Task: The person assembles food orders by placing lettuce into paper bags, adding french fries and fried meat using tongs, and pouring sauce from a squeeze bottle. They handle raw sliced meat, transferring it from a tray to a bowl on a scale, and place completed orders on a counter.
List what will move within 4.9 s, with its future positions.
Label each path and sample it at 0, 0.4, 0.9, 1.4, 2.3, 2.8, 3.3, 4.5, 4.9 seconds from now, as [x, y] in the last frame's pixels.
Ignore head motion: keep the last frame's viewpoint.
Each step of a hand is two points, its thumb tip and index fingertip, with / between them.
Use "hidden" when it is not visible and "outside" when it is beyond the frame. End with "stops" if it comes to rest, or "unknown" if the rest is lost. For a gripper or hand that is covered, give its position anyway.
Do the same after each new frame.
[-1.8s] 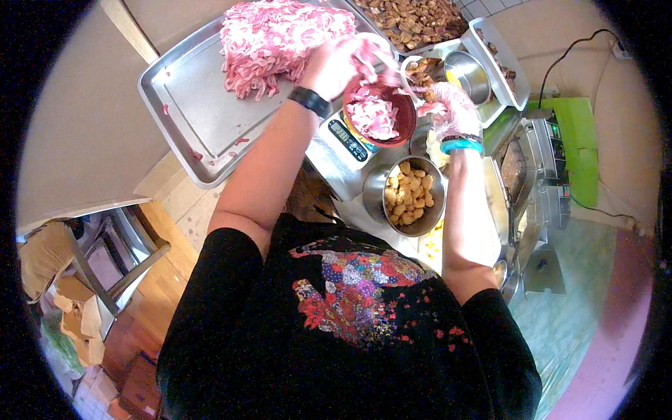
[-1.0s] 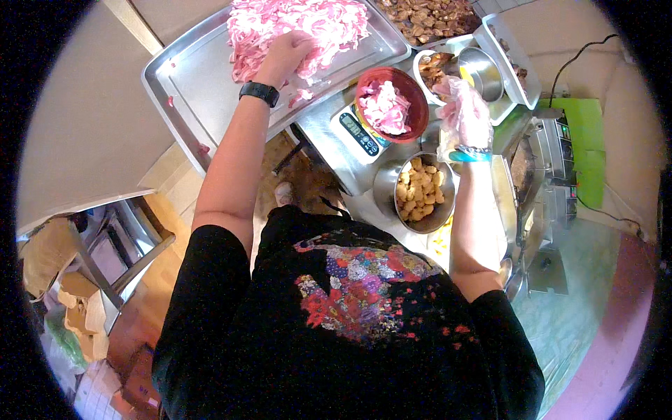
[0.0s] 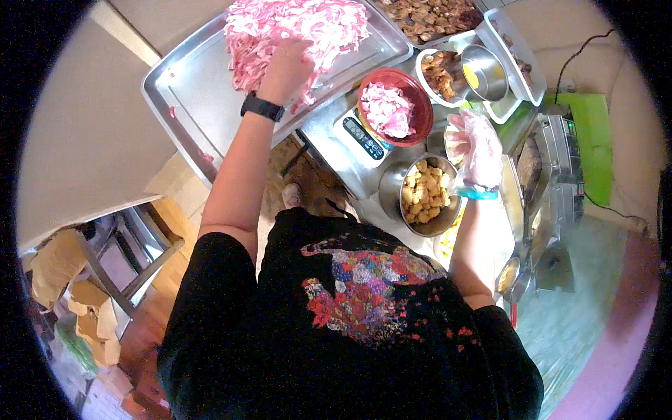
brown paper box lined with lettuce: hidden hidden hidden [46, 257] [46, 257] [42, 270] [43, 252] [348, 260] [466, 230]
left hand: [314, 56]/[314, 42] [397, 110]/[401, 90] [472, 251]/[479, 239] [468, 263]/[462, 253] [50, 267]/[46, 274] [43, 269]/[38, 271] [44, 262]/[47, 257] [333, 339]/[349, 329] [422, 297]/[427, 264]
right hand: [478, 122]/[466, 114] [512, 144]/[480, 120] [521, 210]/[512, 172] [530, 215]/[508, 185] [280, 116]/[272, 114] [166, 152]/[174, 149] [215, 153]/[223, 151] [386, 281]/[376, 239] [450, 279]/[459, 248]

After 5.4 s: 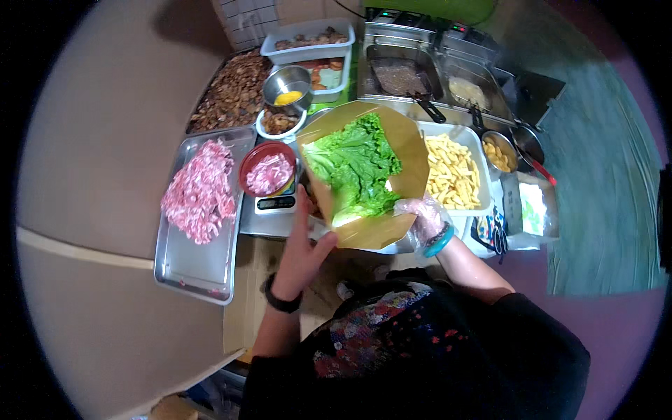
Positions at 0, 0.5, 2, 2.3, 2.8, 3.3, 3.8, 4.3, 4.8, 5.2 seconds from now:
brown paper box lined with lettuce: [360, 173] [429, 157] [412, 182] [425, 175] [434, 165] [444, 149] [445, 146] [451, 146] [456, 149] [461, 150]
wire fryer basket with black handle: [467, 94] [467, 94] [482, 86] [499, 70] [489, 86] [492, 79] [490, 80] [489, 82] [495, 75] [492, 82]
portion of fries and fried meat: [465, 91] [465, 91] [489, 84] [506, 65] [498, 88] [499, 76] [496, 80] [495, 80] [496, 75] [498, 83]
left hand: [330, 230]/[308, 194] [544, 331]/[566, 266] [397, 208]/[389, 201] [410, 201]/[404, 194] [419, 197]/[412, 184] [431, 184]/[420, 166] [430, 166]/[420, 160] [436, 166]/[423, 156] unknown
right hand: [405, 204]/[398, 180] [460, 191]/[457, 195] [484, 113]/[482, 119] [497, 124]/[488, 126] [502, 128]/[494, 131] [503, 134]/[493, 135] [507, 134]/[497, 135] stops

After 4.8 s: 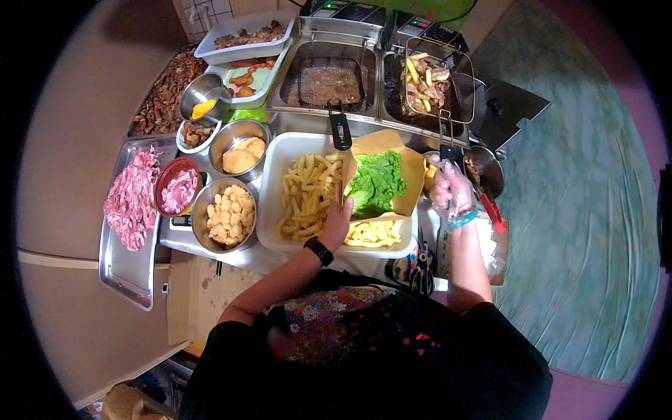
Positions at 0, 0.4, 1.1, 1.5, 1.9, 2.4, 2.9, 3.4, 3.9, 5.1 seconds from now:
brown paper box lined with lettuce: [377, 171] [383, 173] [378, 165] [383, 167] [389, 169] [384, 178] [369, 189] [331, 215] [225, 262] [155, 368]
wire fryer basket with black handle: [436, 82] [430, 92] [434, 89] [454, 81] [449, 115] [432, 127] [462, 63] hidden hidden hidden
portion of fries and fried meat: [425, 84] [425, 95] [426, 93] [440, 89] [447, 117] [384, 179] [377, 184] [336, 213] [230, 265] [154, 367]
right hand: [450, 164]/[436, 162] [451, 159]/[436, 159] [453, 163]/[439, 161] [454, 187]/[441, 180] [427, 226]/[429, 217] [423, 231]/[427, 226] [466, 179]/[452, 176] [453, 111]/[437, 91] [476, 83]/[468, 75] [227, 136]/[221, 139]

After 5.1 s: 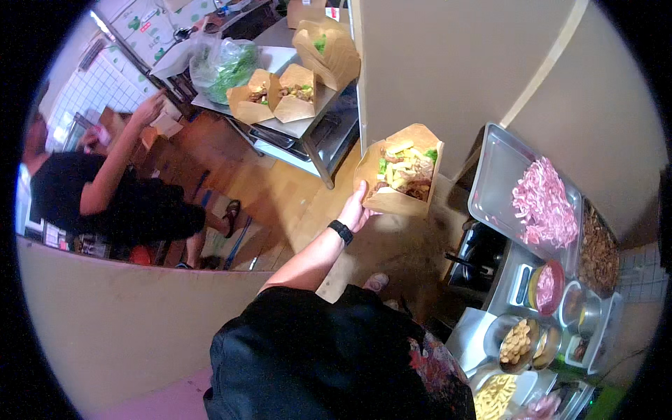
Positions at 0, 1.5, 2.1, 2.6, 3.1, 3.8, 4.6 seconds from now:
brown paper box lined with lettuce: [404, 172] [320, 124] [328, 131] [327, 132] [323, 134] [297, 100] [285, 91]
portion of fries and fried meat: [406, 173] [322, 126] [330, 132] [329, 134] [325, 135] [297, 101] [287, 92]
left hand: [361, 181]/[379, 183] [298, 148]/[313, 147] [305, 153]/[322, 152] [307, 154]/[323, 153] [303, 156]/[318, 156] [287, 120]/[298, 120] [347, 184]/[348, 173]
right hand: [561, 388]/[562, 374] [477, 219]/[461, 217] [470, 224]/[451, 223] [454, 221]/[441, 229] [445, 219]/[437, 231] [444, 229]/[430, 236] [451, 230]/[437, 227]

